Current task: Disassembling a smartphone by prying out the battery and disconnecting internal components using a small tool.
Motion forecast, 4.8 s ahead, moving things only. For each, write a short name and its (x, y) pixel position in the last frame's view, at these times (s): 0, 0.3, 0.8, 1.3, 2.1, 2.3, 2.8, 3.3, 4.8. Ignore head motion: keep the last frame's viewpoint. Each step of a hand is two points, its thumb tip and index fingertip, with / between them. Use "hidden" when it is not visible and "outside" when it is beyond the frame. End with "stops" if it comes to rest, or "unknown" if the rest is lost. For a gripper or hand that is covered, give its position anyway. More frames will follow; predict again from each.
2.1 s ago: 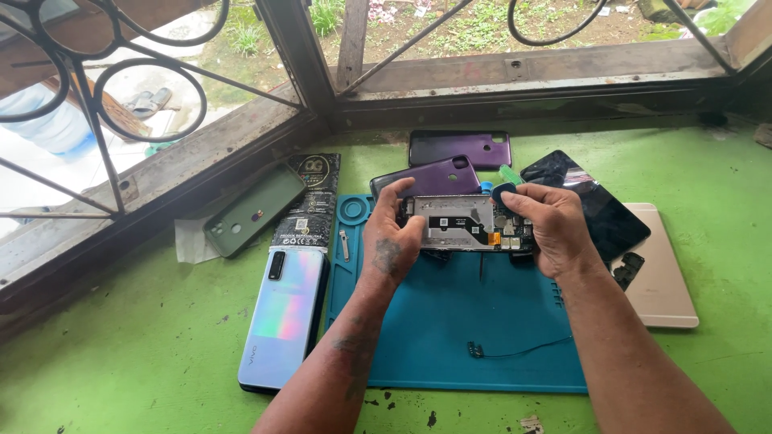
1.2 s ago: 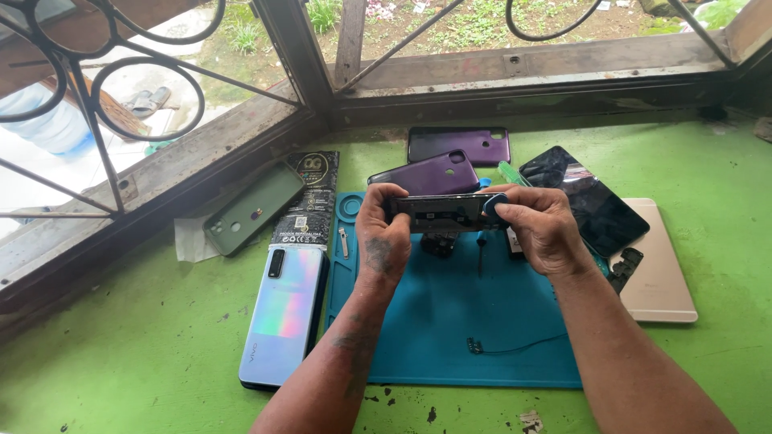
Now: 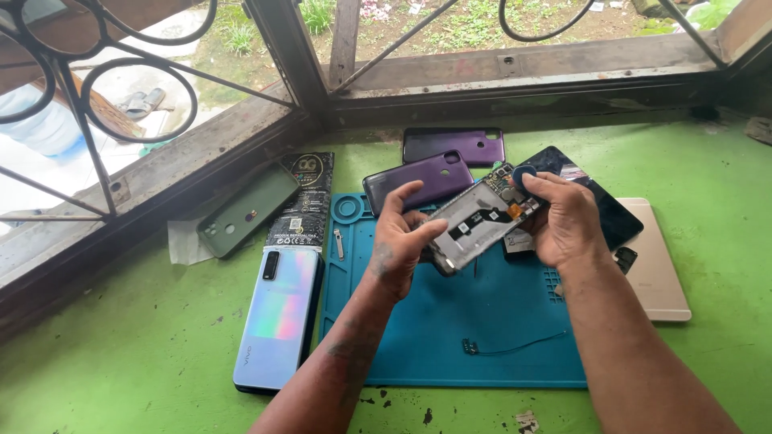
opened smartphone chassis: (479, 221) (475, 252) (458, 242) (454, 238) (453, 242) (452, 241) (444, 237) (434, 229) (437, 230)
blue plastic pry pick: (523, 177) (501, 189) (511, 189) (501, 239) (497, 244) stops
phone battery with white label: (519, 240) (519, 240) (519, 240) (519, 240) (519, 240) (519, 240) (519, 240) (524, 219) (511, 220)
left hand: (446, 224)/(421, 185) (461, 236)/(467, 225) (450, 230)/(452, 225) (450, 226)/(447, 220) (445, 224)/(442, 219) (444, 224)/(440, 219) (439, 219)/(438, 211) (423, 213)/(421, 205) (430, 211)/(430, 202)
right hand: (522, 173)/(521, 174) (498, 191)/(501, 188) (513, 190)/(508, 194) (509, 231)/(504, 234) (504, 240)/(503, 250) (504, 240)/(503, 250) (504, 236)/(503, 241) (530, 194)/(528, 198) (532, 218)/(530, 208)

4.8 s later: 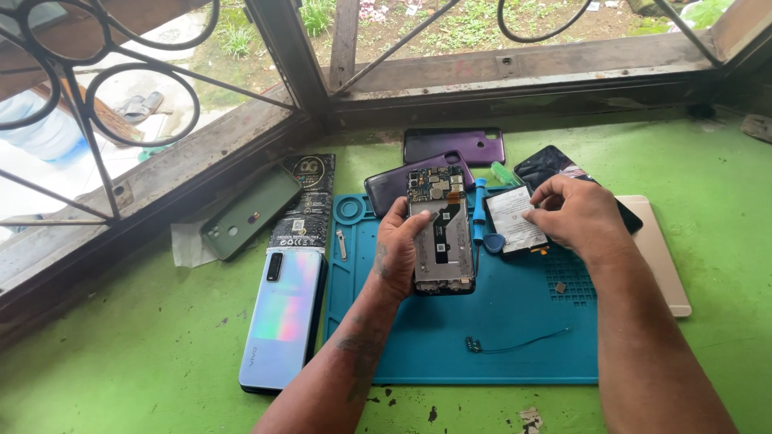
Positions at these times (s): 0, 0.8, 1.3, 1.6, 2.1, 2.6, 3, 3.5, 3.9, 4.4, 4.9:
opened smartphone chassis: (440, 230) (419, 219) (409, 214) (462, 254) (420, 224) (377, 199) (396, 207) (448, 239) stops
phone battery with white label: (516, 219) (540, 176) (468, 193) (503, 181) (491, 226) (421, 287) (414, 306) stops
thin black tweezers: hidden (511, 217) (511, 217) (511, 217) (511, 217) (511, 217) (511, 217) (511, 217) (509, 212) (511, 213) (504, 185)
left hand: (433, 212)/(433, 203) (402, 202)/(401, 198) (393, 199)/(393, 191) (457, 228)/(455, 223) (407, 202)/(410, 184) (349, 187)/(354, 186) (370, 192)/(374, 186) (432, 212)/(433, 217) (440, 213)/(446, 217) (446, 216)/(451, 220) (445, 216)/(444, 208)
right hand: (534, 217)/(532, 207) (553, 177)/(559, 164) (480, 194)/(479, 180) (524, 182)/(519, 167) (499, 220)/(488, 204) (430, 272)/(420, 270) (451, 266)/(432, 266) (533, 206)/(533, 205) (518, 219)/(512, 212) (523, 221)/(518, 218) (504, 197)/(504, 189)

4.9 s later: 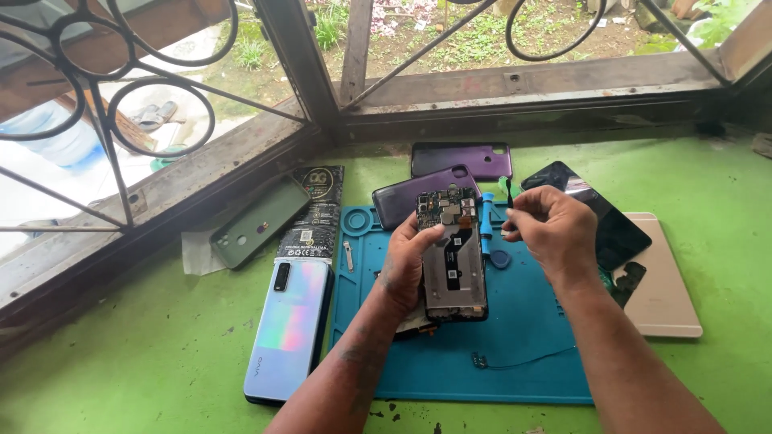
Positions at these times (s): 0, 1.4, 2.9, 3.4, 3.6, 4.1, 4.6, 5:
opened smartphone chassis: (452, 254) (458, 289) stops
left hand: (451, 230)/(450, 222) (472, 251)/(468, 240) (481, 250)/(480, 239) stops
right hand: (510, 211)/(510, 204) (521, 202)/(532, 195) (513, 207)/(521, 196) stops

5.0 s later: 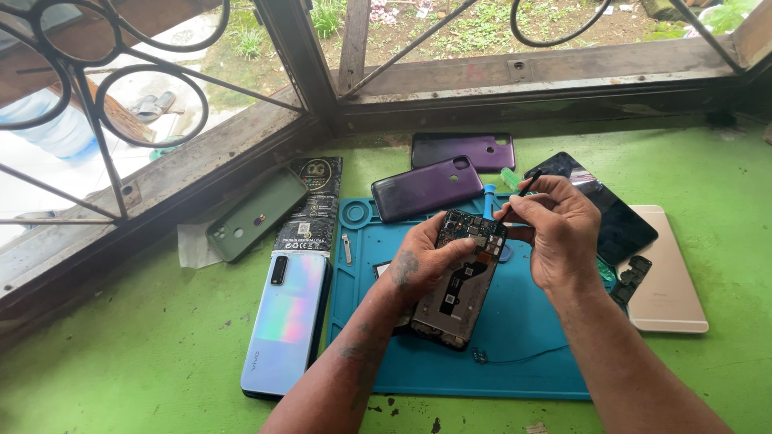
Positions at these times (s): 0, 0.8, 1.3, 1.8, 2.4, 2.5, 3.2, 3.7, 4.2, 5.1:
thin black tweezers: (517, 198) (511, 202) (506, 207) (515, 198) (499, 198) (499, 199) (498, 198) (497, 197) (497, 198) (492, 204)
left hand: (486, 242)/(484, 233) (482, 242)/(479, 231) (482, 241)/(480, 232) (489, 256)/(487, 244) (487, 258)/(487, 249) (489, 258)/(489, 249) (490, 256)/(489, 248) (492, 257)/(490, 250) (488, 257)/(487, 247) (485, 256)/(487, 246)
right hand: (513, 198)/(523, 187) (505, 200)/(514, 196) (503, 206)/(511, 199) (512, 197)/(523, 192) (494, 198)/(498, 186) (494, 198)/(496, 184) (492, 199)/(496, 185) (490, 200)/(494, 185) (488, 203)/(492, 188) (487, 205)/(487, 194)

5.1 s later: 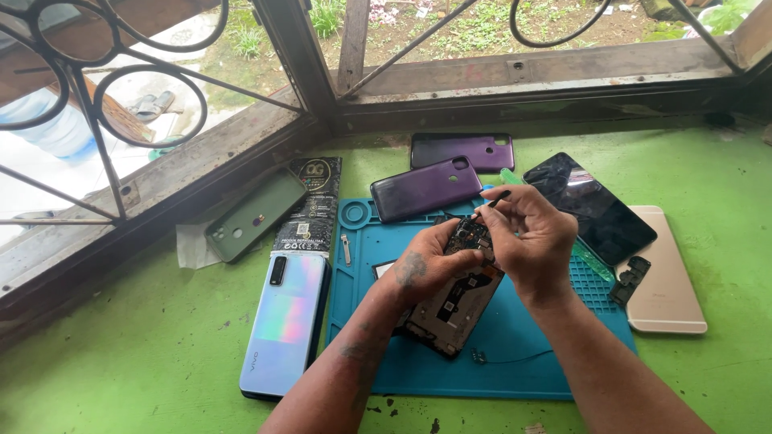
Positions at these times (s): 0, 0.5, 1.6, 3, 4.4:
opened smartphone chassis: (457, 288) (457, 289) (457, 285) (429, 212) (421, 198)
thin black tweezers: (492, 205) (494, 200) (496, 227) hidden (523, 190)
left hand: (485, 257)/(487, 247) (488, 256)/(486, 248) (489, 250)/(486, 240) (435, 219)/(439, 227) (448, 222)/(441, 216)
right hand: (487, 206)/(487, 194) (488, 203)/(487, 192) (489, 234)/(483, 244) (474, 219)/(476, 224) (524, 200)/(531, 166)

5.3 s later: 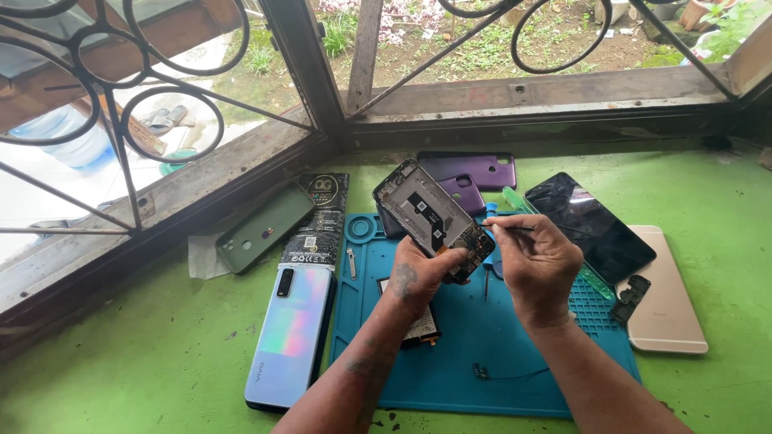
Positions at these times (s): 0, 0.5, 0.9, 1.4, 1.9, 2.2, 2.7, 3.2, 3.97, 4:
left hand: (469, 246)/(459, 237) (479, 255)/(468, 244) (483, 255)/(473, 242) (482, 257)/(473, 246) (485, 260)/(473, 245) (480, 258)/(469, 242) stops
right hand: (496, 223)/(497, 222) (494, 221)/(491, 220) (486, 224)/(478, 226) (493, 222)/(485, 221) (495, 221)/(487, 220) (499, 222)/(490, 219) (503, 222)/(495, 216) stops

